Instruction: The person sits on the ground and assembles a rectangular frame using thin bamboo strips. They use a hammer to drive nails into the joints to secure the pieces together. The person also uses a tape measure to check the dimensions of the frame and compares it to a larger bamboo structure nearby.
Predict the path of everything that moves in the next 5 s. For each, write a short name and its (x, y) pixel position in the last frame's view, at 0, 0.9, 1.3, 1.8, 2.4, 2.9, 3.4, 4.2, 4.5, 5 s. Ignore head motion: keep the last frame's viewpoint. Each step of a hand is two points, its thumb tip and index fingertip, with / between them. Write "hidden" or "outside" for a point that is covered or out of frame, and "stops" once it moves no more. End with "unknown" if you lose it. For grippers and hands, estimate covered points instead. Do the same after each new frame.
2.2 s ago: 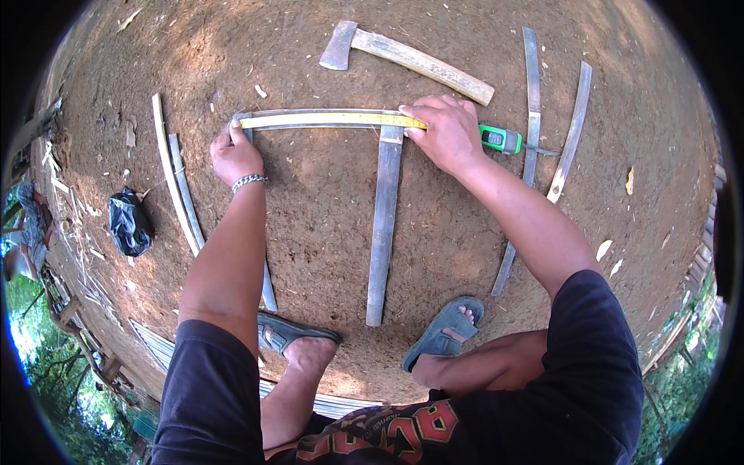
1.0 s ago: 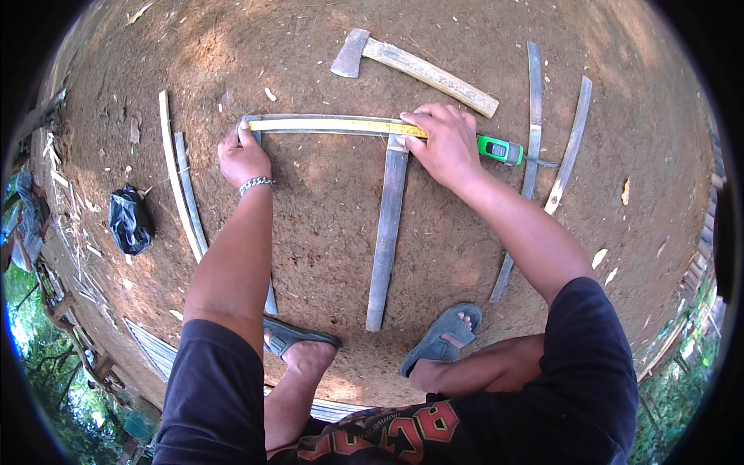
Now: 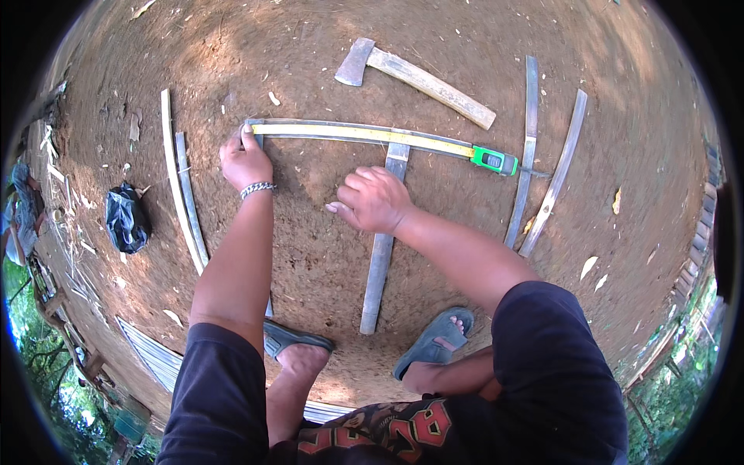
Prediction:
left hand: (246, 129)/(241, 129) (258, 135)/(254, 121) (287, 136)/(282, 131) (467, 182)/(468, 155) (125, 247)/(126, 247) (141, 204)/(137, 204) (139, 210)/(132, 207) (146, 245)/(146, 237) (304, 247)/(299, 235) (350, 235)/(348, 226)
right hand: (332, 208)/(352, 201) (335, 207)/(355, 198) (337, 206)/(356, 196) (339, 206)/(355, 194) (353, 194)/(359, 176) (349, 201)/(356, 180) (343, 205)/(357, 184) (337, 205)/(345, 183) (330, 207)/(337, 186) (349, 202)/(353, 180)

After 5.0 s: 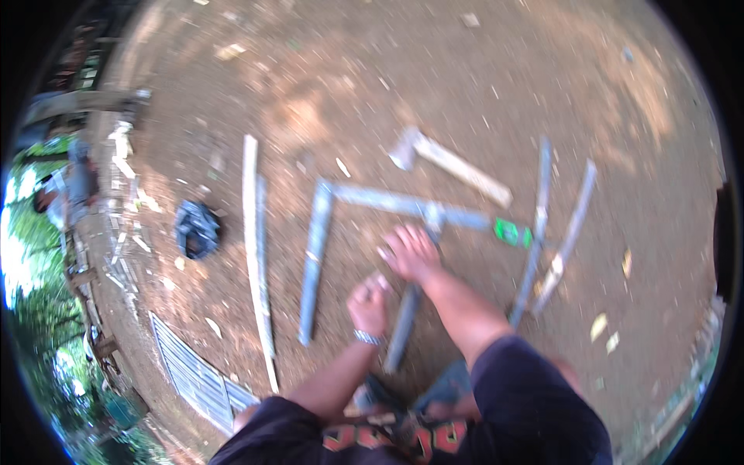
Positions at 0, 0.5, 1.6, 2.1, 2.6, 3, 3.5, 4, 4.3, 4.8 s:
blue-grey bamboo strip with a pale end: (409, 302) (409, 302) (409, 302) (409, 302) (409, 302) (409, 302) (418, 256) (426, 209) (425, 208) (409, 269)
small metal nail: hidden hidden (420, 266) hidden hidden hidden hidden (433, 200) (432, 199) (437, 195)
left hand: (381, 282)/(379, 275) (419, 283)/(419, 279) (425, 271)/(415, 259) (427, 274)/(415, 260) (421, 276)/(409, 265) (399, 245)/(396, 242) (417, 240)/(409, 224) (432, 216)/(422, 205) stops
right hand: (383, 256)/(388, 238) (385, 233)/(391, 221) (424, 267)/(428, 268) (414, 188)/(419, 188) (394, 198)/(397, 195) (397, 203)/(402, 199) (416, 187)/(419, 190) (435, 203)/(435, 203) (434, 200)/(436, 199) (438, 195)/(440, 197)

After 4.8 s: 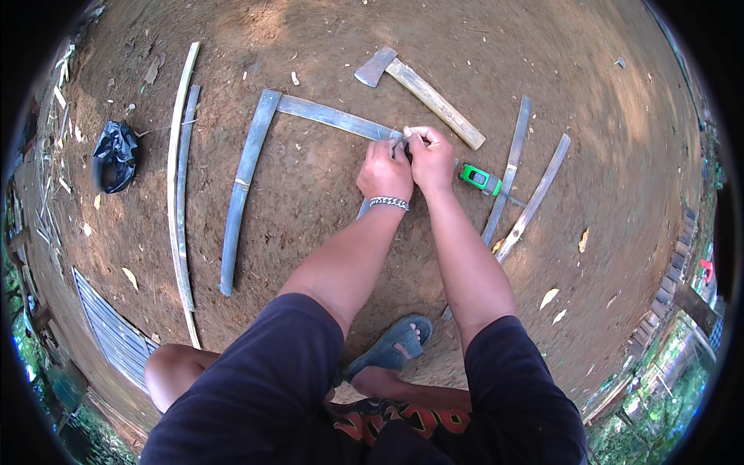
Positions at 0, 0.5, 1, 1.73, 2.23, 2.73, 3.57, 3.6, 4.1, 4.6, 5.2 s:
hatchet with wooden handle: (421, 91) (421, 91) (421, 91) (412, 84) (442, 157) (431, 167) (430, 168) (432, 165) (424, 171) (444, 124) (435, 113)
blue-grey bamboo strip with a pale end: (364, 209) (391, 147) hidden hidden hidden hidden hidden hidden hidden (394, 143) (395, 145)
left hand: (400, 147)/(393, 142) (401, 147)/(386, 136) (397, 146)/(393, 145) (399, 145)/(395, 145) (400, 143)/(396, 143) (398, 143)/(395, 142) (399, 144)/(395, 142) (399, 143)/(396, 142) (396, 145)/(394, 145) (391, 150)/(372, 133) (392, 171)/(377, 138)
right hand: (407, 131)/(408, 135) (405, 138)/(404, 137) (403, 143)/(403, 140) (442, 125)/(449, 99) (440, 203)/(446, 184) (435, 212)/(446, 189) (437, 211)/(448, 190) (437, 210)/(449, 189) (434, 212)/(445, 192) (403, 159)/(443, 143) (395, 150)/(441, 128)

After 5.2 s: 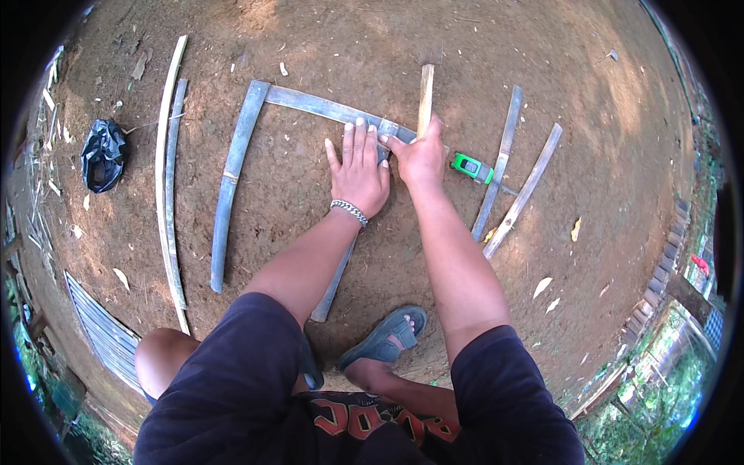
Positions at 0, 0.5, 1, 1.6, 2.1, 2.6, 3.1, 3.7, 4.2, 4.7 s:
hatchet with wooden handle: (425, 102) (425, 158) (432, 156) (424, 159) (440, 149) (519, 196) (415, 163) (482, 173) (443, 214) (436, 237)
right hand: (385, 140)/(431, 117) (421, 199)/(437, 169) (428, 199)/(444, 173) (424, 199)/(446, 178) (426, 196)/(450, 173) (435, 196)/(456, 182) (417, 207)/(430, 190) (428, 194)/(444, 183) (437, 255)/(453, 236) (425, 279)/(434, 252)

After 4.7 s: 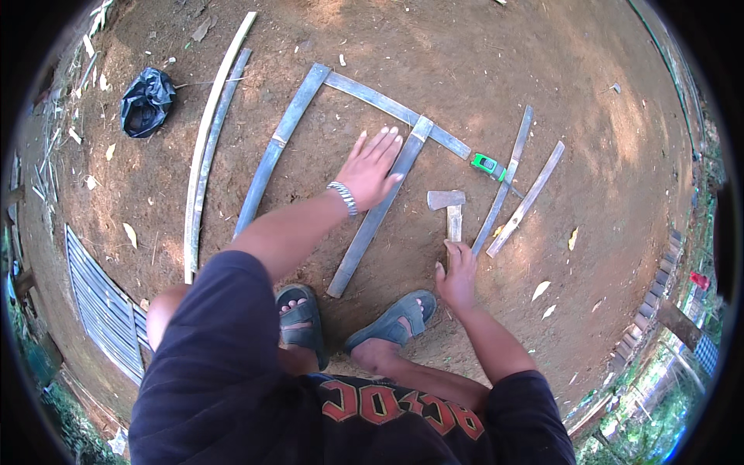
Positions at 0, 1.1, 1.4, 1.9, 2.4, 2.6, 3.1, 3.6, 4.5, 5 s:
short brownish bamboo strip with a knot: (530, 199) (530, 199) (530, 199) (533, 207) (526, 210) (508, 191) (377, 255) (422, 289) (437, 304) (438, 298)
left hand: (396, 174)/(398, 139) (205, 189)/(204, 187) (199, 200)/(192, 198) (199, 257)/(193, 253) (211, 242)/(206, 237) (221, 235)/(216, 231) (236, 241)/(219, 233) (339, 297)/(328, 277) (254, 335)/(236, 319) (335, 294)/(322, 276)
right hand: (440, 266)/(451, 239) (469, 310)/(472, 286) (421, 298)/(424, 285) (495, 236)/(505, 236) (486, 233)/(490, 228) (462, 257)/(467, 245) (435, 294)/(440, 284) (483, 323)/(485, 313) (502, 288)/(501, 277) (505, 311)/(505, 301)

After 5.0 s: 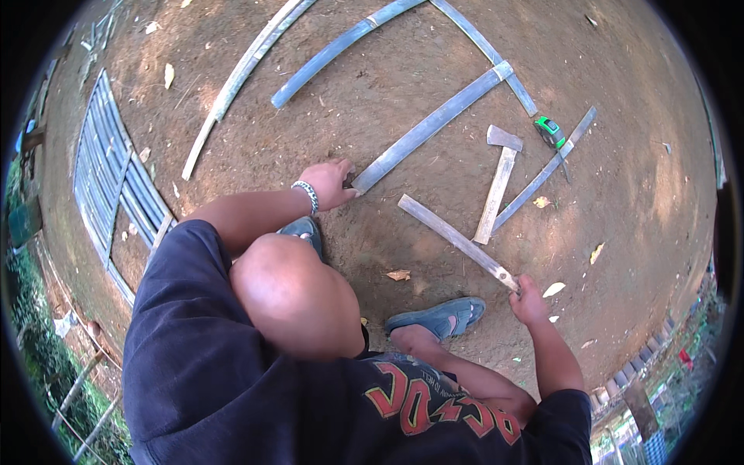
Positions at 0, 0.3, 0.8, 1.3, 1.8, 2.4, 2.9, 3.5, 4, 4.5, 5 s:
short brownish bamboo strip with a knot: (459, 242) (436, 242) (420, 231) (319, 145) (317, 141) (312, 138) (306, 133) stops
blue-grey bamboo strip with a middle node: (366, 26) (366, 26) (366, 26) (366, 26) (356, 33) (360, 35) (362, 34) (363, 31) (362, 30) (363, 31) (349, 40)
left hand: (354, 193)/(348, 170) (366, 194)/(358, 171) (368, 196)/(361, 173) (359, 198)/(361, 173) (281, 101)/(272, 81) (288, 102)/(281, 91) (289, 101)/(282, 91) (291, 100)/(283, 90) stops
right hand: (513, 294)/(517, 283) (482, 309)/(488, 297) (471, 298)/(477, 286) (399, 222)/(403, 200) (392, 212)/(393, 187) (385, 205)/(397, 173) (364, 200)/(379, 160) (369, 196)/(384, 158) (373, 195)/(388, 155) (371, 194)/(387, 154) (367, 192)/(385, 152)

